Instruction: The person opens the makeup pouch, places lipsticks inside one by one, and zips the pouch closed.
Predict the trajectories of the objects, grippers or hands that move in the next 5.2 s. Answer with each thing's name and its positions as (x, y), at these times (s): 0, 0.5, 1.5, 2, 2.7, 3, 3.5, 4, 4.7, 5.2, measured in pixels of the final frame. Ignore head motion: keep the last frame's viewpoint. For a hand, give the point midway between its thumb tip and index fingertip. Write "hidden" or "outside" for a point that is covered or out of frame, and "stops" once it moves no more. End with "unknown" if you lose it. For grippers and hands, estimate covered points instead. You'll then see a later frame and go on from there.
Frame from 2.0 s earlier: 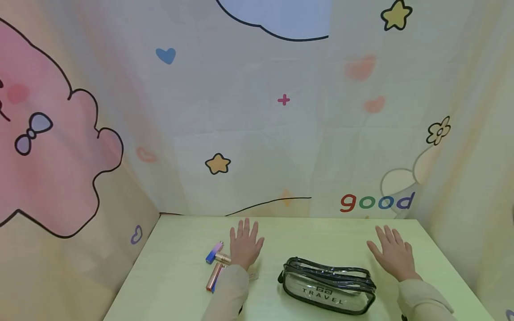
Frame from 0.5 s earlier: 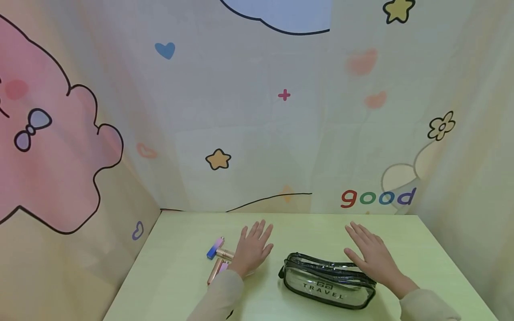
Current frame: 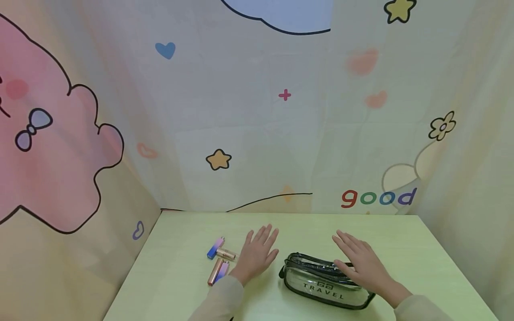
clear makeup pouch with black trim: (328, 281) (328, 281) (328, 281) (328, 281) (328, 281) (328, 281) (329, 280) (331, 281) (335, 282) (339, 282)
left hand: (279, 234) (282, 238) (293, 251) stops
right hand: (330, 244) (322, 251) (320, 262) (320, 266) (321, 268) (325, 269) (331, 268) (335, 269) (329, 266) (326, 260)

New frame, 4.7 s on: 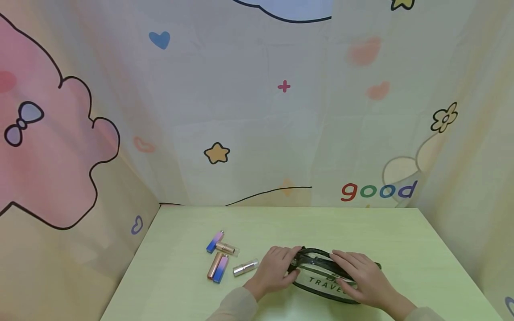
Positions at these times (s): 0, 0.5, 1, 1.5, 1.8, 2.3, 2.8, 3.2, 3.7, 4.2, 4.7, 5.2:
clear makeup pouch with black trim: (334, 275) (339, 275) (341, 276) (342, 276) (343, 276) stops
left hand: (300, 250) (304, 253) (305, 253) (306, 256) (308, 256) (311, 257) stops
right hand: (329, 259) (326, 254) (330, 253) (332, 253) (331, 253) (324, 254) (317, 255) (316, 256) (314, 257) (314, 256) (312, 258) (309, 264)

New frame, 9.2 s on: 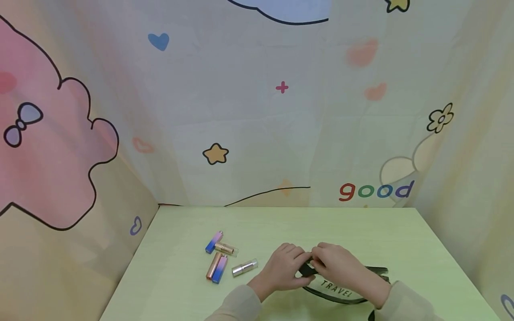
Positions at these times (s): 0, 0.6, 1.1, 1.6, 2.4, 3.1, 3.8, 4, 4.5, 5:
right hand: (313, 257) (314, 256) (317, 258) (329, 256) (325, 257) (321, 258) (317, 264) (319, 265) (321, 266) (321, 262)

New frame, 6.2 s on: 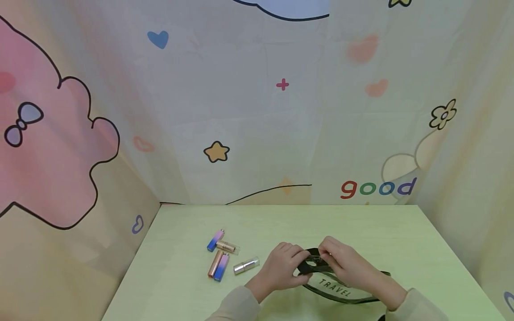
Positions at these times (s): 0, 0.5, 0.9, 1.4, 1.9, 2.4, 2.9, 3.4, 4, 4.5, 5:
right hand: (320, 250) (320, 246) (323, 248) (312, 252) (307, 252) (310, 253) (314, 254) (318, 255) (317, 254) (307, 253) (301, 257)

